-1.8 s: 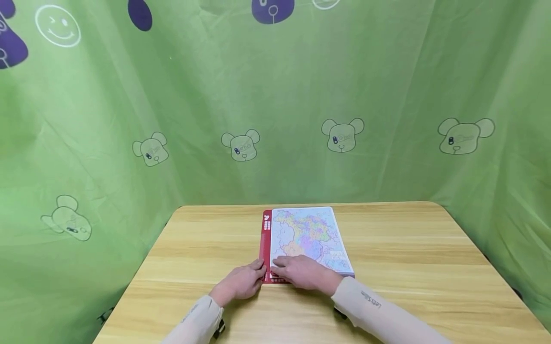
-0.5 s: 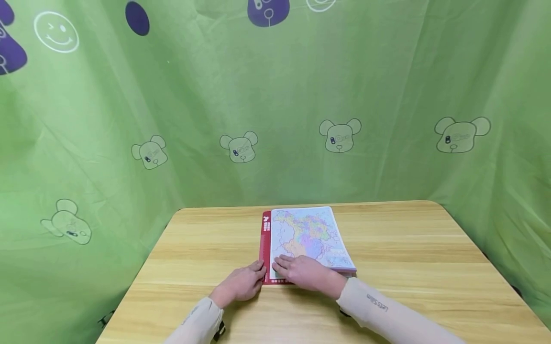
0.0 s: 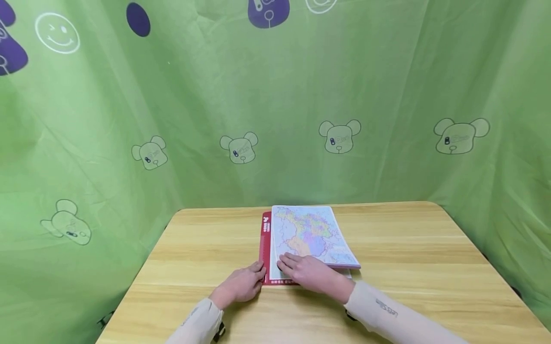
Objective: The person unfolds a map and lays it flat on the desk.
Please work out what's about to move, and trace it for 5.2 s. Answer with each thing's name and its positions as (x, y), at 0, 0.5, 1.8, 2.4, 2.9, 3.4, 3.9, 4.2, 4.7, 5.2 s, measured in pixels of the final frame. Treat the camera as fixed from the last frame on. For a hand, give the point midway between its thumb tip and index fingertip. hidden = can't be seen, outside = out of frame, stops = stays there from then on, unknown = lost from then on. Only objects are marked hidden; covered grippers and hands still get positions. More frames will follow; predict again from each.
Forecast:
colorful folding map: (308, 242) (310, 241) (314, 240) (317, 238) (317, 239) (318, 238) (318, 237) (318, 235) stops
left hand: (278, 273) (280, 273) (277, 274) (277, 274) (273, 275) (270, 279) (267, 278) (266, 277) (261, 279) (256, 278)
right hand: (296, 265) (303, 261) (318, 256) (327, 253) (334, 250) (344, 249) (350, 248) (356, 247) (362, 248) (369, 248)

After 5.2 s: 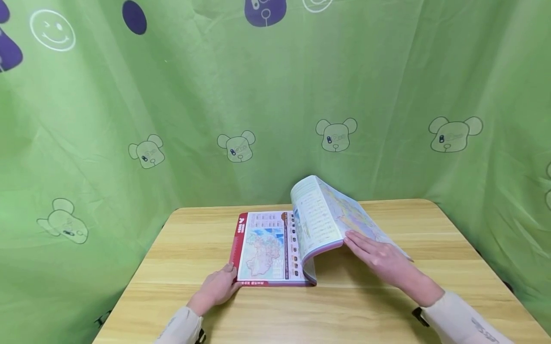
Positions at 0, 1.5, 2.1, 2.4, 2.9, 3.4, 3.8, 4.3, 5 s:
colorful folding map: (317, 228) (324, 226) (331, 226) (335, 228) (341, 231) (344, 233) (345, 236) stops
right hand: (365, 245) (382, 249) (396, 251) (402, 254) (412, 256) (419, 257) (422, 258) (423, 261) (422, 266)

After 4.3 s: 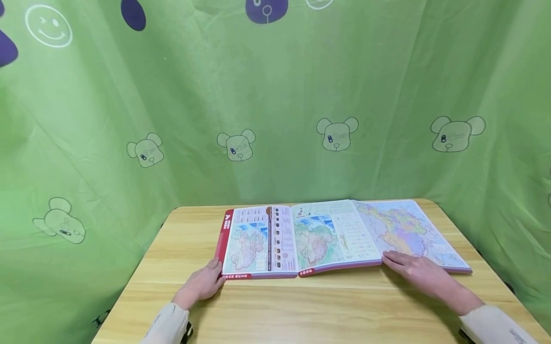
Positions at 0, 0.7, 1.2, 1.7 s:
right hand: (403, 260) (402, 264) (398, 268) (399, 271)

